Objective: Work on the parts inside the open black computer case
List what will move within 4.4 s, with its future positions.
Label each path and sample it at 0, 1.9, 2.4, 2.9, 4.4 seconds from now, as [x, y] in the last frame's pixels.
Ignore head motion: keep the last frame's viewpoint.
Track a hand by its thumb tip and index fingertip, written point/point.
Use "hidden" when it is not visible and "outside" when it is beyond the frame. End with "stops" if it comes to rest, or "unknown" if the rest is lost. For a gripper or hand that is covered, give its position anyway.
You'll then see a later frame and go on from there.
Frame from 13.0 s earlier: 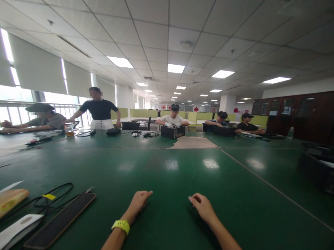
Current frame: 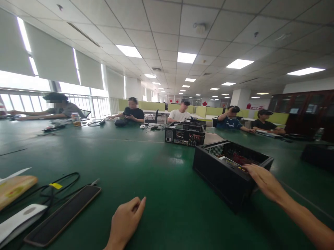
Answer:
open black computer case with dark fan and yellow labels: [231, 170] [195, 211] [198, 208] [196, 182] [310, 186]
right hand: [255, 176]/[247, 170] [196, 201]/[196, 193] [200, 197]/[200, 193] [200, 185]/[199, 175] [254, 227]/[250, 215]

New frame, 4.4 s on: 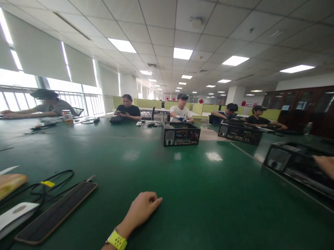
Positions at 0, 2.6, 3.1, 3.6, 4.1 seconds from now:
open black computer case with dark fan and yellow labels: [300, 169] [202, 165] hidden hidden hidden
left hand: [162, 198]/[155, 208] [171, 181]/[178, 173] [166, 168]/[165, 169] [163, 189]/[159, 196] [162, 190]/[159, 196]
right hand: [248, 210]/[245, 200] [211, 181]/[212, 169] [187, 175]/[186, 175] [191, 190]/[199, 202] [192, 189]/[200, 202]

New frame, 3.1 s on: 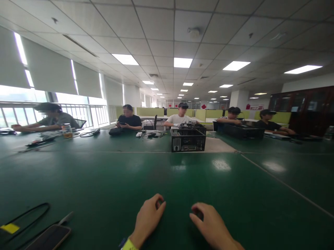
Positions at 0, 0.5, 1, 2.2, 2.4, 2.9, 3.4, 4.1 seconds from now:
left hand: [163, 204]/[163, 205] [158, 247]/outside [157, 248]/outside outside outside [157, 243]/outside [160, 245]/outside outside
right hand: [192, 218]/[191, 214] [199, 249]/outside [201, 249]/outside outside outside outside [198, 249]/outside [199, 248]/outside

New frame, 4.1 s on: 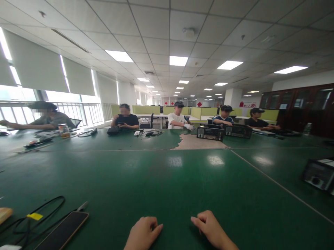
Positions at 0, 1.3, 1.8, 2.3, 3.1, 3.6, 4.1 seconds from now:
open black computer case with teal fan: [320, 175] [320, 175] [320, 175] [292, 202] [213, 224] [198, 215] [200, 222]
left hand: [161, 224]/[156, 234] outside outside [156, 221]/[148, 233] [203, 180]/[197, 181] [192, 212]/[193, 203] [195, 201]/[194, 196]
right hand: [191, 217]/[200, 232] [201, 194]/[205, 209] [114, 239]/[127, 231] [310, 225]/[296, 205] [192, 242]/outside [206, 209]/[200, 202] [207, 204]/[202, 201]

